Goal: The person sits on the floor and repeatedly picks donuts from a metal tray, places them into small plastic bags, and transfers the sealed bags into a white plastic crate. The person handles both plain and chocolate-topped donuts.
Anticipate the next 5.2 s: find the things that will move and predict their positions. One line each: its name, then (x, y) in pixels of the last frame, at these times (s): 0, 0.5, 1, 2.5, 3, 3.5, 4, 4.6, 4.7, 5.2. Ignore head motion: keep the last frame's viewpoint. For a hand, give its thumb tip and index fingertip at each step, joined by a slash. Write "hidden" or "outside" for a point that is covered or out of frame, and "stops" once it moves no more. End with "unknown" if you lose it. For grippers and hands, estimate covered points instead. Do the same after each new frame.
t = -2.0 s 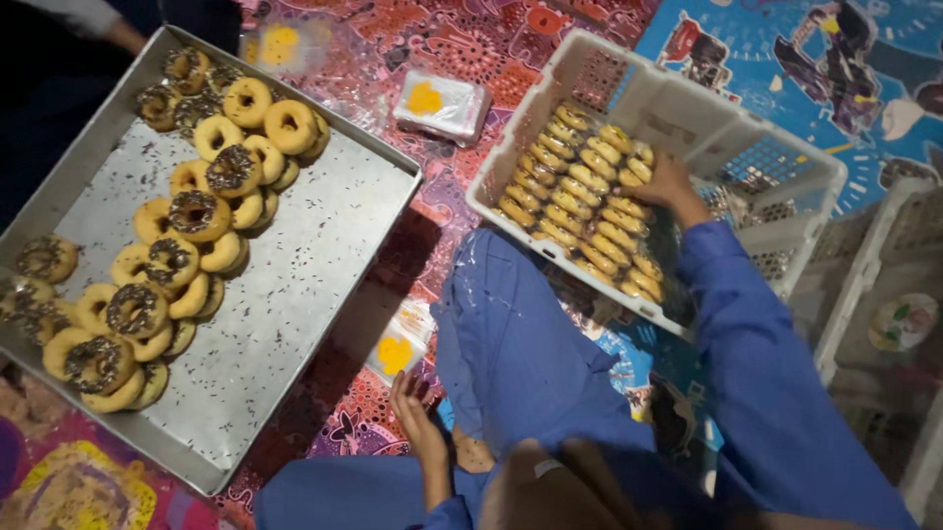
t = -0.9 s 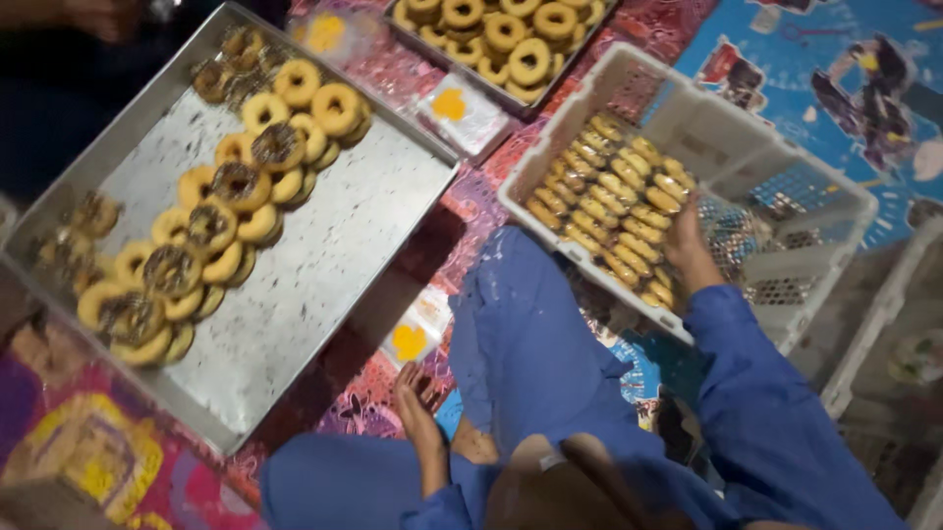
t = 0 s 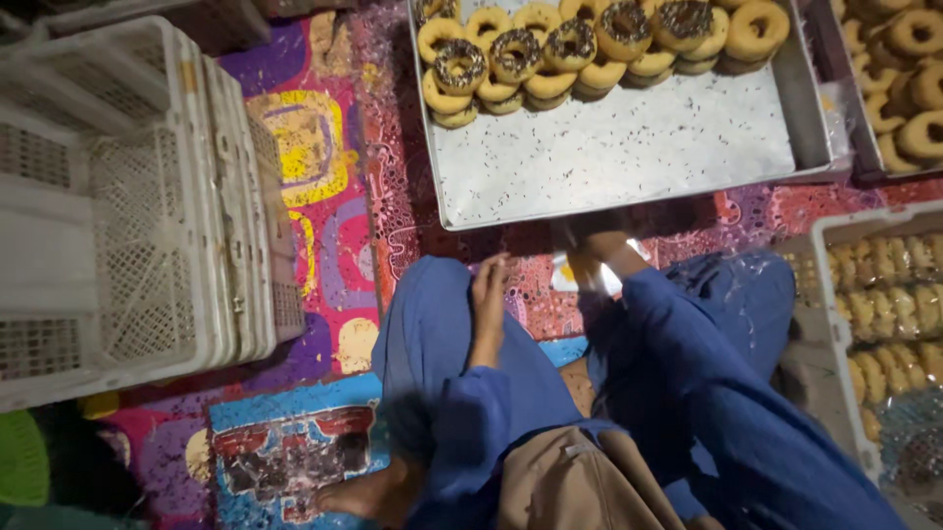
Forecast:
chocolate sprinkle donut: (684, 22) (684, 22) (677, 28) hidden (549, 349) (479, 318) (513, 253) stops
clear plastic bag with yellow logo: (589, 269) (726, 274) (454, 268) (671, 330) (547, 339) (482, 321) (513, 253) stops
clear plastic bag with yellow logo: hidden (597, 267) (597, 267) (597, 267) (597, 267) (597, 267) (598, 311) (608, 292) (625, 274) (452, 201)
left hand: (505, 251)/(511, 244) (687, 315)/(665, 272) (414, 254)/(427, 246) (618, 315)/(622, 294) (513, 284)/(514, 278) (454, 312)/(450, 317) (534, 238)/(527, 251) (588, 283)/(603, 282) (612, 289)/(614, 270) (409, 196)/(422, 192)
right hand: (555, 214)/(557, 196) (652, 305)/(664, 265) (665, 49)/outside (676, 278)/(661, 244) (659, 258)/(659, 224) (503, 303)/(504, 303) (571, 294)/(582, 275) (584, 329)/(587, 304) (599, 310)/(595, 285) (598, 71)/(638, 41)

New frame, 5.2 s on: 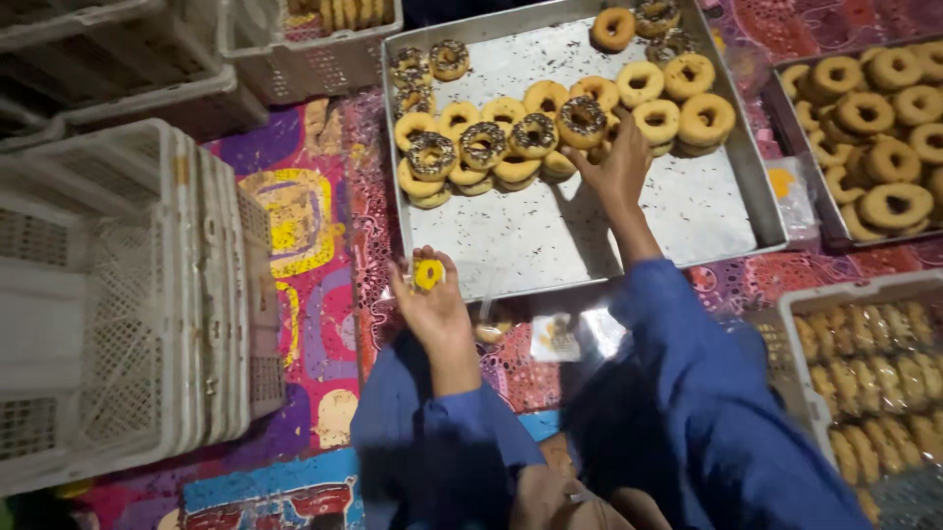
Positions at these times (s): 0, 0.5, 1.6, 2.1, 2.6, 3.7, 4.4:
chocolate sprinkle donut: (582, 122) (554, 324) (597, 396) (505, 388) (487, 345) hidden hidden
chocolate sprinkle donut: (533, 135) (533, 135) (533, 135) (533, 135) (533, 135) (533, 135) (576, 274)
clear plastic bag with yellow logo: (429, 275) (477, 278) (600, 404) (505, 386) (484, 349) hidden hidden
clear plastic bag with yellow logo: (572, 336) (572, 336) (572, 336) (572, 336) (576, 332) (497, 318) (465, 284)
left hand: (393, 266)/(406, 262) (443, 271)/(465, 254) (586, 404)/(582, 392) (471, 332)/(470, 333) (475, 345)/(464, 349) (468, 303)/(486, 294) (437, 288)/(455, 270)
right hand: (570, 149)/(605, 123) (575, 345)/(671, 250) (593, 396)/(599, 385) (548, 345)/(542, 321) (533, 330)/(543, 329) (571, 298)/(547, 284) (588, 293)/(608, 232)

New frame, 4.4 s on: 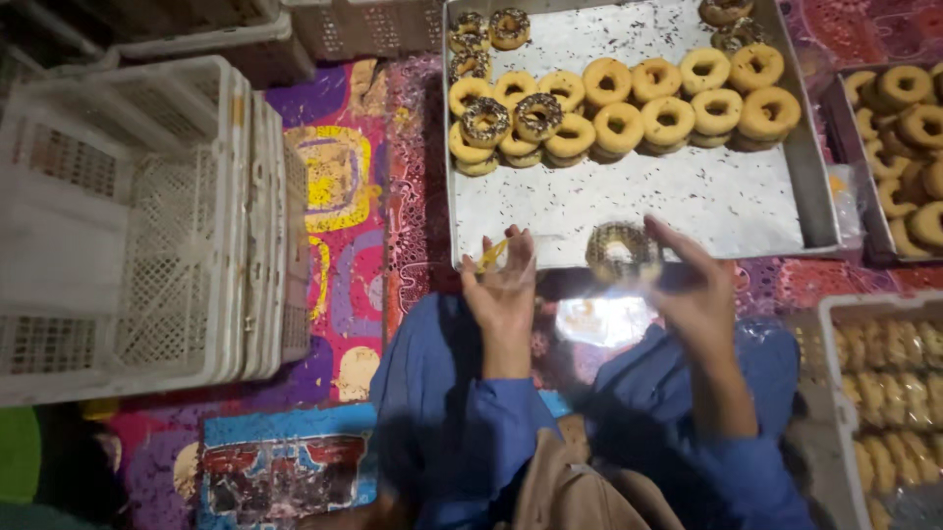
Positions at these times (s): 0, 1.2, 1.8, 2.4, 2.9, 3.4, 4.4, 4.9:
chocolate sprinkle donut: hidden hidden hidden (507, 313) (638, 400) (844, 508) hidden hidden
chocolate sprinkle donut: hidden (520, 302) (520, 302) (512, 308) (673, 386) (876, 503) hidden hidden
chocolate sprinkle donut: (622, 253) (615, 393) (514, 334) (513, 304) (693, 368) (905, 498) hidden hidden
clear plastic bag with yellow logo: hidden hidden hidden (507, 313) (638, 400) (844, 508) hidden hidden
clear plastic bag with yellow logo: hidden (520, 302) (520, 302) (512, 308) (673, 386) (876, 503) hidden hidden
clear plastic bag with yellow logo: (498, 258) (668, 439) (524, 337) (520, 303) (730, 373) (907, 499) hidden hidden
clear plastic bag with yellow logo: (601, 319) (601, 319) (601, 319) (601, 319) (601, 319) (601, 319) (582, 322) (565, 283)
left hand: (466, 260)/(486, 244) (605, 367)/(598, 359) (487, 309)/(484, 312) (519, 291)/(506, 284) (578, 353)/(598, 342) (520, 332)/(546, 342) (534, 354)/(537, 337) (552, 293)/(558, 278)
right hand: (623, 277)/(652, 218) (603, 381)/(604, 362) (535, 323)/(534, 313) (511, 286)/(537, 286) (644, 394)/(680, 354) (827, 492)/(899, 489) (582, 289)/(576, 275) (571, 342)/(563, 300)

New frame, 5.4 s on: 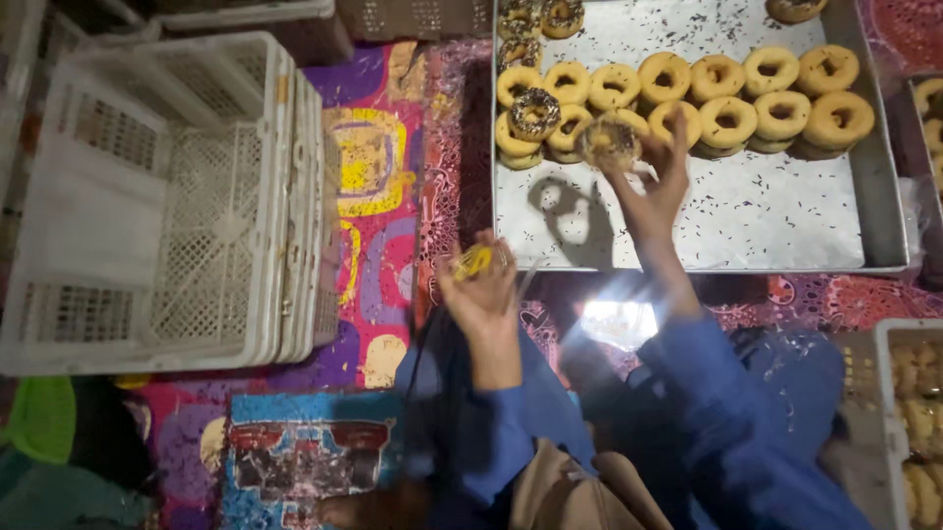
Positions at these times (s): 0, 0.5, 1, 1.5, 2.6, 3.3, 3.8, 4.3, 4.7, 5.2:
chocolate sprinkle donut: (607, 144) (597, 280) (685, 430) (714, 428) (553, 305) stops
chocolate sprinkle donut: (533, 113) (533, 113) (533, 113) (533, 113) (533, 113) (533, 113) (536, 112) (612, 310) (549, 308) (645, 433)
clear plastic bag with yellow logo: (476, 265) (599, 280) (717, 449) (744, 446) (554, 305) stops
clear plastic bag with yellow logo: (619, 321) (619, 321) (619, 321) (619, 321) (613, 321) (674, 313) (425, 297) (497, 271) (521, 287) (633, 419)
left hand: (436, 260)/(458, 244) (544, 254)/(561, 235) (612, 337)/(615, 318) (628, 396)/(639, 386) (531, 297)/(521, 299) (701, 355)/(708, 332) (406, 295)/(416, 283) (460, 273)/(483, 254) (512, 283)/(534, 248) (599, 356)/(595, 347)
right hand: (606, 171)/(677, 117) (602, 319)/(658, 262) (667, 369)/(667, 319) (627, 399)/(626, 392) (597, 284)/(611, 284) (674, 348)/(662, 327) (525, 152)/(573, 90) (615, 322)/(711, 234) (564, 342)/(609, 272) (645, 365)/(646, 302)

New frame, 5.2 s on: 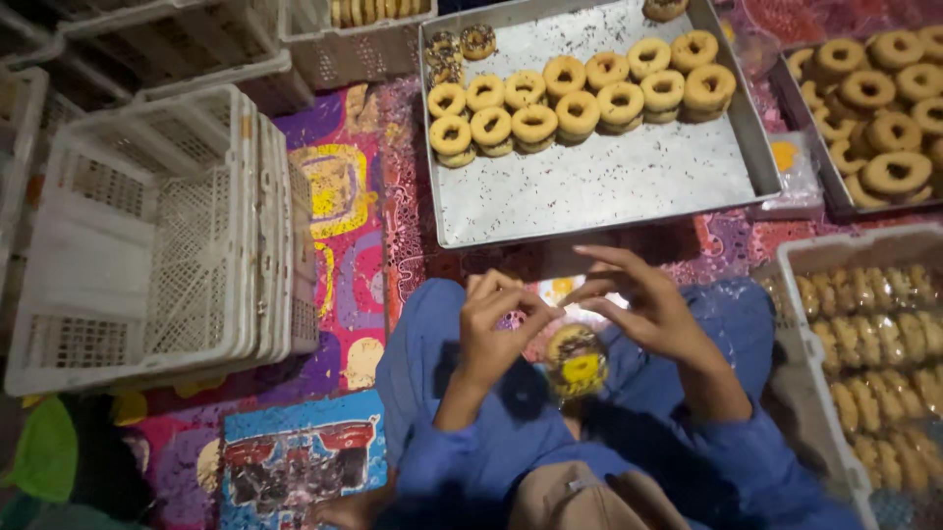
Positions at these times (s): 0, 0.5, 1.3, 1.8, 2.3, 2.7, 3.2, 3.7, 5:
chocolate sprinkle donut: (575, 358) (546, 296) (485, 344) (515, 289) (512, 292) (509, 294) hidden hidden hidden
golden donut with sprinkled side: (535, 124) (535, 124) (535, 124) (535, 124) (535, 124) (547, 127) (498, 253) (602, 348) (507, 291)
clear plastic bag with yellow logo: (575, 358) (547, 296) (485, 347) (515, 290) (512, 292) (509, 294) hidden hidden hidden
clear plastic bag with yellow logo: (575, 294) (575, 294) (575, 294) (579, 289) (496, 247) (406, 276) (484, 249) (601, 339) (506, 291)
left hand: (543, 313)/(541, 308) (539, 324)/(541, 302) (463, 340)/(460, 353) (534, 290)/(512, 264) (490, 254)/(490, 249) (390, 292)/(401, 276) (481, 253)/(484, 229) (573, 295)/(568, 289) (497, 302)/(487, 302)
right hand: (581, 312)/(571, 256) (568, 322)/(566, 312) (548, 333)/(542, 334) (564, 281)/(557, 268) (534, 300)/(526, 289) (547, 139)/(552, 113) (538, 299)/(560, 244) (619, 299)/(608, 243) (513, 314)/(517, 319)

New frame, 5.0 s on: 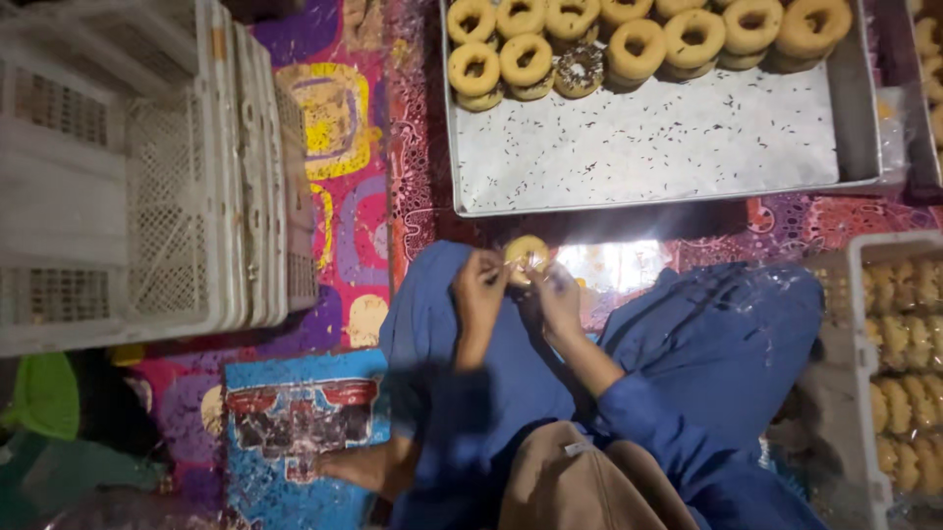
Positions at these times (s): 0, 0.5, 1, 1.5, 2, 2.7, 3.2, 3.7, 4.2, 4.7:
chocolate sprinkle donut: hidden (525, 274) (493, 367) (707, 432) (919, 435) hidden hidden hidden hidden hidden
chocolate sprinkle donut: hidden (526, 264) (483, 348) (713, 410) (932, 429) hidden hidden hidden hidden hidden
golden donut with sprinkled side: (526, 259) (527, 252) (477, 332) (773, 405) outside hidden hidden hidden hidden hidden
golden donut with sprinkled side: (635, 49) (635, 49) (635, 49) (635, 49) (635, 49) (635, 49) (635, 49) (635, 49) (628, 70) (539, 255)
clear plastic bag with yellow logo: hidden (525, 274) (493, 367) (707, 432) (919, 435) hidden hidden hidden hidden hidden
clear plastic bag with yellow logo: hidden (526, 264) (483, 348) (713, 410) (932, 429) hidden hidden hidden hidden hidden
clear plastic bag with yellow logo: (526, 262) (527, 252) (477, 330) (744, 397) outside hidden hidden hidden hidden hidden
clear plastic bag with yellow logo: (607, 266) (607, 266) (607, 266) (607, 266) (607, 266) (607, 264) (593, 265) (521, 223) (433, 223) (522, 242)
left hand: (511, 262)/(500, 261) (561, 249)/(529, 255) (507, 365)/(442, 308) (677, 475)/(708, 366) (547, 319)/(557, 299) (527, 293)/(530, 280) (587, 256)/(572, 252) (519, 201)/(535, 204) (407, 221)/(422, 208) (524, 227)/(508, 191)
right hand: (527, 273)/(530, 278) (525, 259)/(537, 248) (483, 384)/(473, 322) (719, 431)/(763, 386) (916, 398)/outside (587, 244)/(584, 241) (593, 287)/(586, 278) (560, 277)/(574, 201) (598, 103)/(648, 37) (564, 278)/(618, 190)

